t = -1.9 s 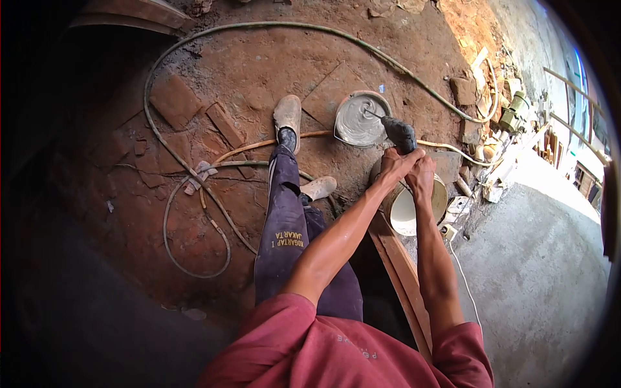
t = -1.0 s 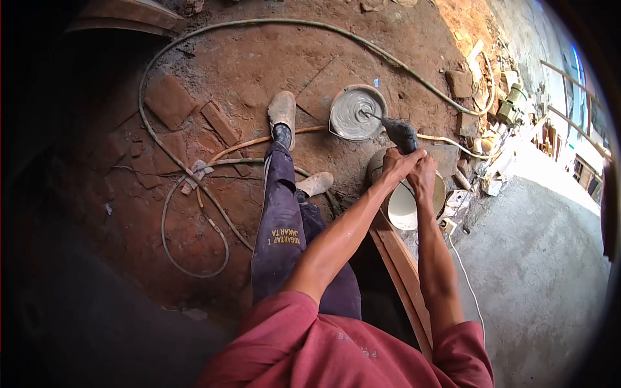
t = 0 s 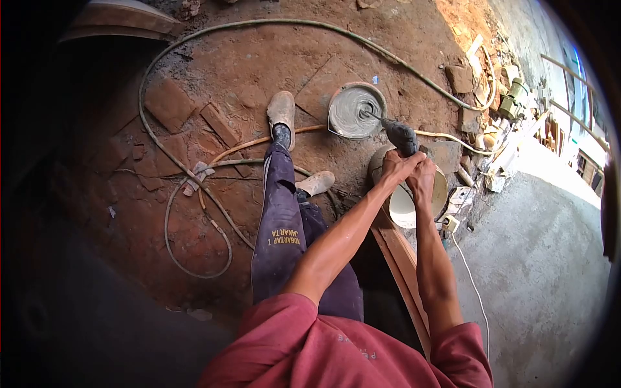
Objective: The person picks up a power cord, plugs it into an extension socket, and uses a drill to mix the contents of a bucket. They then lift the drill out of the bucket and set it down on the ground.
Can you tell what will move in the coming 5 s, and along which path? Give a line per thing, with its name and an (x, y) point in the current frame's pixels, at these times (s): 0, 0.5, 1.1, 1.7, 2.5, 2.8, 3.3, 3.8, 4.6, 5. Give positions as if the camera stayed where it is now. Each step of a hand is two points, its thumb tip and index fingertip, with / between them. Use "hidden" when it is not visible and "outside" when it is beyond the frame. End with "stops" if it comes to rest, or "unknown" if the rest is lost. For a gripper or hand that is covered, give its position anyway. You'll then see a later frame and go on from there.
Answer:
dark electric drill with mixing paddle: (399, 134) (398, 138) (395, 138) (394, 140) (388, 143) (386, 143) (384, 144) (381, 143) (377, 138) (377, 136)
left hand: (422, 154)/(416, 162) (422, 157)/(416, 164) (418, 155)/(412, 163) (417, 155)/(413, 160) (411, 159)/(407, 165) (410, 159)/(406, 166) (408, 160)/(404, 167) (405, 158)/(402, 165) (399, 154)/(395, 162) (401, 154)/(396, 163)
right hand: (406, 155)/(412, 161) (403, 160)/(413, 166) (401, 161)/(410, 165) (401, 160)/(410, 164) (395, 166)/(405, 170) (393, 166)/(404, 169) (392, 167)/(403, 170) (389, 167)/(399, 171) (382, 160)/(393, 166) (385, 162)/(395, 168)

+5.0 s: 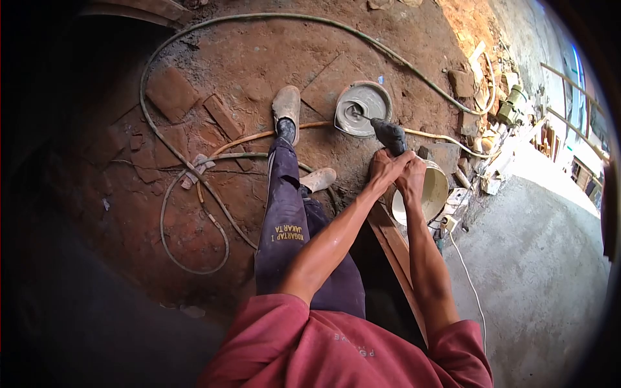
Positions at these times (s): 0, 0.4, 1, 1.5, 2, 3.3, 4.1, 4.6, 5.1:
dark electric drill with mixing paddle: (388, 134) (388, 132) (390, 131) (390, 126) (391, 123) (396, 120) (401, 121) (404, 125) (406, 129)
left hand: (412, 151)/(406, 160) (411, 147)/(405, 156) (412, 148)/(402, 159) (414, 146)/(405, 155) (414, 144)/(407, 152) (418, 138)/(411, 147) (423, 143)/(415, 151) (425, 144)/(418, 153) (426, 147)/(419, 157)
right hand: (395, 159)/(403, 165) (394, 151)/(402, 157) (393, 152)/(404, 158) (395, 151)/(404, 157) (397, 147)/(405, 152) (402, 143)/(409, 149) (405, 145)/(414, 150) (408, 148)/(416, 154) (410, 150)/(416, 156)

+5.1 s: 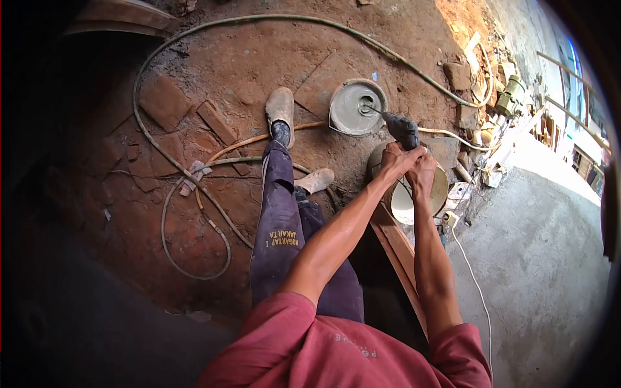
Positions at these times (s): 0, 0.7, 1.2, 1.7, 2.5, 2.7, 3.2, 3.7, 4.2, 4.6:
dark electric drill with mixing paddle: (401, 127) (402, 131) (403, 133) (401, 136) (400, 140) (399, 142) (396, 142) (394, 145) (391, 145) (387, 142)
left hand: (422, 145)/(416, 155) (423, 150)/(415, 158) (425, 154)/(416, 161) (424, 156)/(414, 163) (423, 160)/(415, 168) (420, 160)/(411, 169) (420, 161)/(412, 170) (418, 162)/(411, 171) (416, 161)/(410, 171) (411, 159)/(406, 168)
right hand: (406, 149)/(413, 155) (406, 153)/(414, 157) (407, 156)/(414, 159) (407, 158)/(416, 162) (405, 162)/(411, 168) (403, 164)/(411, 168) (403, 166)/(410, 171) (402, 166)/(409, 172) (398, 168)/(407, 173) (395, 165)/(402, 170)

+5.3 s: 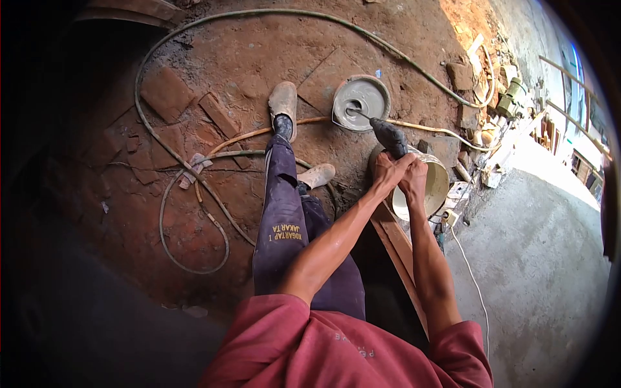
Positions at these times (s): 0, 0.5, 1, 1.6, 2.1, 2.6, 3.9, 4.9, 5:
dark electric drill with mixing paddle: (388, 135) (387, 129) (387, 125) (392, 115) (402, 117) (407, 120) (405, 135) (394, 135) (393, 134)
left hand: (414, 154)/(407, 163) (411, 146)/(404, 159) (413, 144)/(404, 154) (416, 137)/(409, 146) (424, 135)/(415, 144) (428, 141)/(421, 148) (425, 152)/(418, 159) (417, 154)/(410, 163) (416, 155)/(410, 164)
right hand: (396, 157)/(404, 164) (395, 156)/(404, 160) (394, 145)/(402, 149) (399, 141)/(406, 145) (406, 140)/(414, 144) (410, 145)/(419, 146) (411, 157)/(417, 161) (399, 160)/(409, 165) (398, 159)/(407, 164)

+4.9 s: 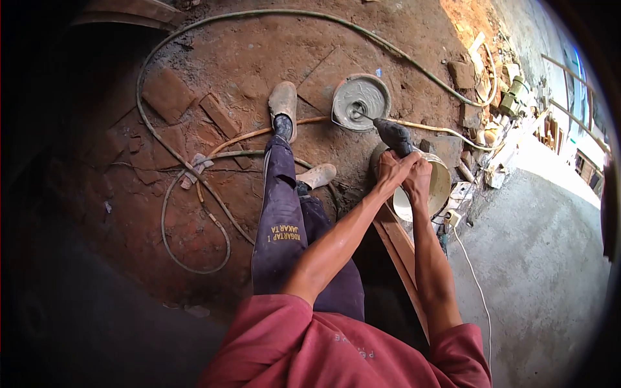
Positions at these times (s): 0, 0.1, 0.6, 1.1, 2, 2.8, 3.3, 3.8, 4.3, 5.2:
dark electric drill with mixing paddle: (393, 134) (391, 132) (391, 122) (393, 117) (408, 118) (407, 132) (403, 136) (396, 138) (390, 132) (390, 116)
left hand: (416, 153)/(409, 162) (415, 153)/(409, 162) (415, 140)/(408, 150) (420, 136)/(412, 146) (429, 137)/(421, 146) (428, 151)/(421, 159) (423, 153)/(418, 163) (418, 157)/(414, 165) (414, 149)/(409, 159) (416, 134)/(407, 144)
right hand: (398, 159)/(408, 164) (397, 158)/(407, 162) (398, 145)/(406, 151) (402, 141)/(409, 147) (410, 141)/(417, 144) (410, 154)/(417, 159) (407, 158)/(414, 164) (401, 162)/(410, 167) (396, 155)/(405, 161) (398, 142)/(407, 148)

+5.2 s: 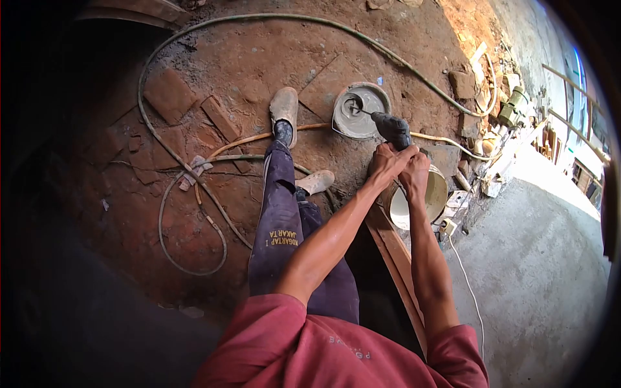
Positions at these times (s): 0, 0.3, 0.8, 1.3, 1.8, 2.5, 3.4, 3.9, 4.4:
dark electric drill with mixing paddle: (390, 127) (392, 124) (402, 123) (408, 132) (405, 142) (400, 146) (393, 146) (390, 144) (387, 141)
left hand: (415, 146)/(406, 154) (418, 141)/(409, 152) (424, 143)/(416, 151) (427, 147)/(420, 153) (425, 161)/(419, 168) (422, 166)/(417, 173) (414, 164)/(410, 170) (411, 162)/(407, 170) (408, 157)/(404, 166)
right hand: (397, 152)/(405, 158) (401, 147)/(408, 152) (407, 145)/(416, 150) (409, 154)/(419, 155) (408, 166)/(417, 168) (404, 169)/(412, 174) (396, 168)/(407, 171) (395, 165)/(404, 171) (391, 163)/(402, 167)

